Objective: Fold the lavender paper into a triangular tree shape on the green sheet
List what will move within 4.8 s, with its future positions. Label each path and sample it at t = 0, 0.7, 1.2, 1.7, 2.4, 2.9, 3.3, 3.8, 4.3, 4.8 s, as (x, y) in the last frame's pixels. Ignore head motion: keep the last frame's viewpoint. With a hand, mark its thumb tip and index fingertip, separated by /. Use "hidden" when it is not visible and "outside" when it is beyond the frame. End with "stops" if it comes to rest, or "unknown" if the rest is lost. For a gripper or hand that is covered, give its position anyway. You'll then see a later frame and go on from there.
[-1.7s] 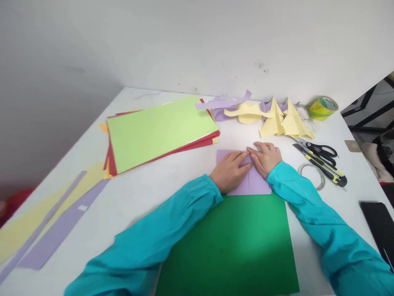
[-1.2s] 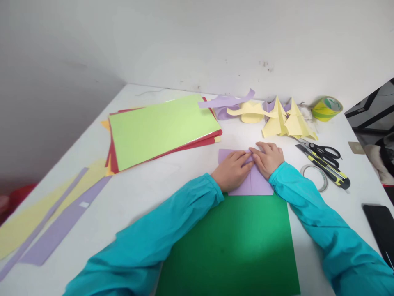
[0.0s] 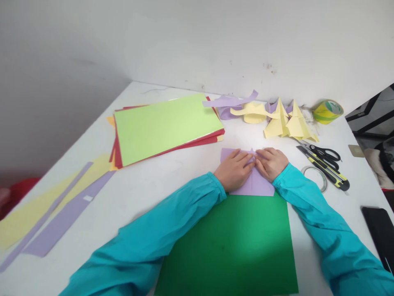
left hand: (252, 170)/(254, 164) (252, 170)/(254, 162) (252, 171)/(255, 162) (247, 166)/(250, 159) stops
right hand: (255, 161)/(253, 157) (257, 159)/(253, 155) (259, 164)/(255, 164) (260, 170)/(254, 165) (261, 174)/(260, 178) (261, 176)/(261, 181) (262, 179)/(264, 184) (264, 185)/(269, 188) (262, 181)/(258, 177) (254, 165)/(252, 152)

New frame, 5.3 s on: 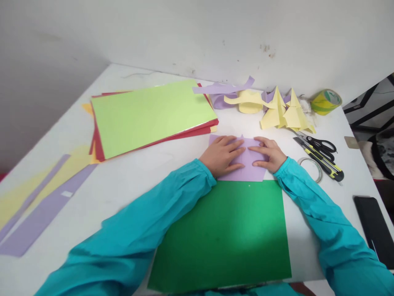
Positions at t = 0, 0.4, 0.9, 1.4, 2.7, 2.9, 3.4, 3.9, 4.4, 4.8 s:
right hand: (252, 167)/(248, 149) (256, 177)/(249, 150) (259, 183)/(249, 149) (255, 177)/(249, 147) (243, 145)/(244, 130) (244, 140)/(243, 127) (243, 142)/(244, 128) (245, 154)/(244, 133) (251, 162)/(244, 135) (247, 162)/(245, 131)

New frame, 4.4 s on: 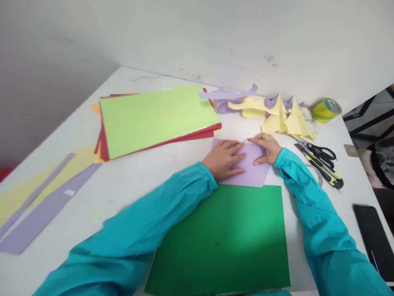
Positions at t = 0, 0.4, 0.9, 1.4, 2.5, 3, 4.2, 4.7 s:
left hand: (244, 171)/(246, 156) (245, 171)/(246, 156) (244, 171)/(246, 155) (245, 171)/(246, 155) (244, 171)/(244, 149) (239, 173)/(239, 164) (234, 166)/(242, 160) (233, 171)/(238, 165)
right hand: (252, 167)/(246, 139) (248, 166)/(247, 136) (245, 148)/(246, 133) (245, 140)/(247, 130) (248, 142)/(243, 134) (247, 144)/(241, 143) (246, 151)/(243, 145) (246, 151)/(243, 145)

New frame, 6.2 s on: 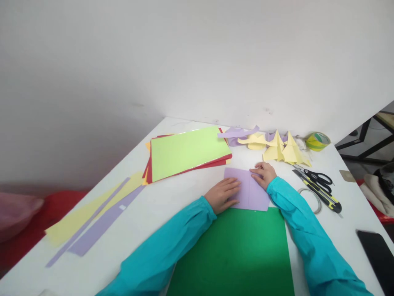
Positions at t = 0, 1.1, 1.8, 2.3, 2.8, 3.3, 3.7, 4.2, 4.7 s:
left hand: (237, 202)/(242, 189) (240, 183)/(249, 179) (230, 197)/(241, 193) (223, 208)/(236, 207) (224, 212)/(233, 214) (234, 210)/(233, 212) (251, 212)/(245, 204) (251, 210)/(246, 204) (250, 207)/(250, 201)
right hand: (251, 176)/(249, 171) (251, 175)/(248, 170) (251, 176)/(248, 171) (251, 176)/(248, 171) (251, 176)/(248, 171) (251, 176)/(247, 171) (251, 176)/(248, 171) (257, 171)/(249, 167) (259, 172)/(250, 170)

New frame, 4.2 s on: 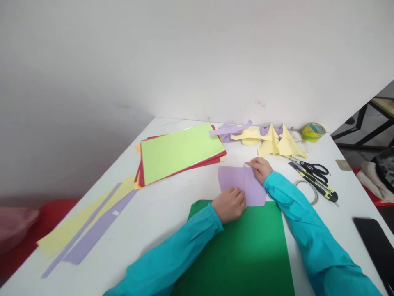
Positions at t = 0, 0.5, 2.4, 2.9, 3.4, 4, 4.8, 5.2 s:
stack of colored paper with light green top sheet: (181, 152) (181, 152) (171, 137) (171, 137) stops
left hand: (248, 206)/(242, 200) (246, 203)/(246, 197) (171, 158)/(177, 156) (173, 156)/(177, 154) (197, 156)/(204, 153) (235, 185)/(227, 194) (252, 212)/(248, 195) (254, 236)/(250, 198)
right hand: (253, 166)/(244, 163) (255, 167)/(246, 166) (257, 175)/(250, 174) (256, 176)/(249, 174) (256, 175)/(249, 173) (258, 170)/(252, 170) (249, 178)/(244, 171) (242, 189)/(240, 175)

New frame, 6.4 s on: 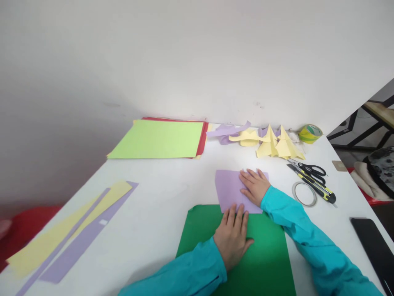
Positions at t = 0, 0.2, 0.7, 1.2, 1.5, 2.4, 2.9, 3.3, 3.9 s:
left hand: (252, 241)/(247, 212) (250, 239)/(247, 213) (252, 238)/(249, 213) (255, 239)/(252, 213) (261, 245)/(258, 212) (260, 243)/(258, 212) (258, 245)/(252, 210) (261, 249)/(260, 212) (242, 211)/(243, 208)
right hand: (241, 189)/(238, 176) (241, 193)/(239, 176) (241, 195)/(239, 176) (242, 199)/(239, 176) unknown

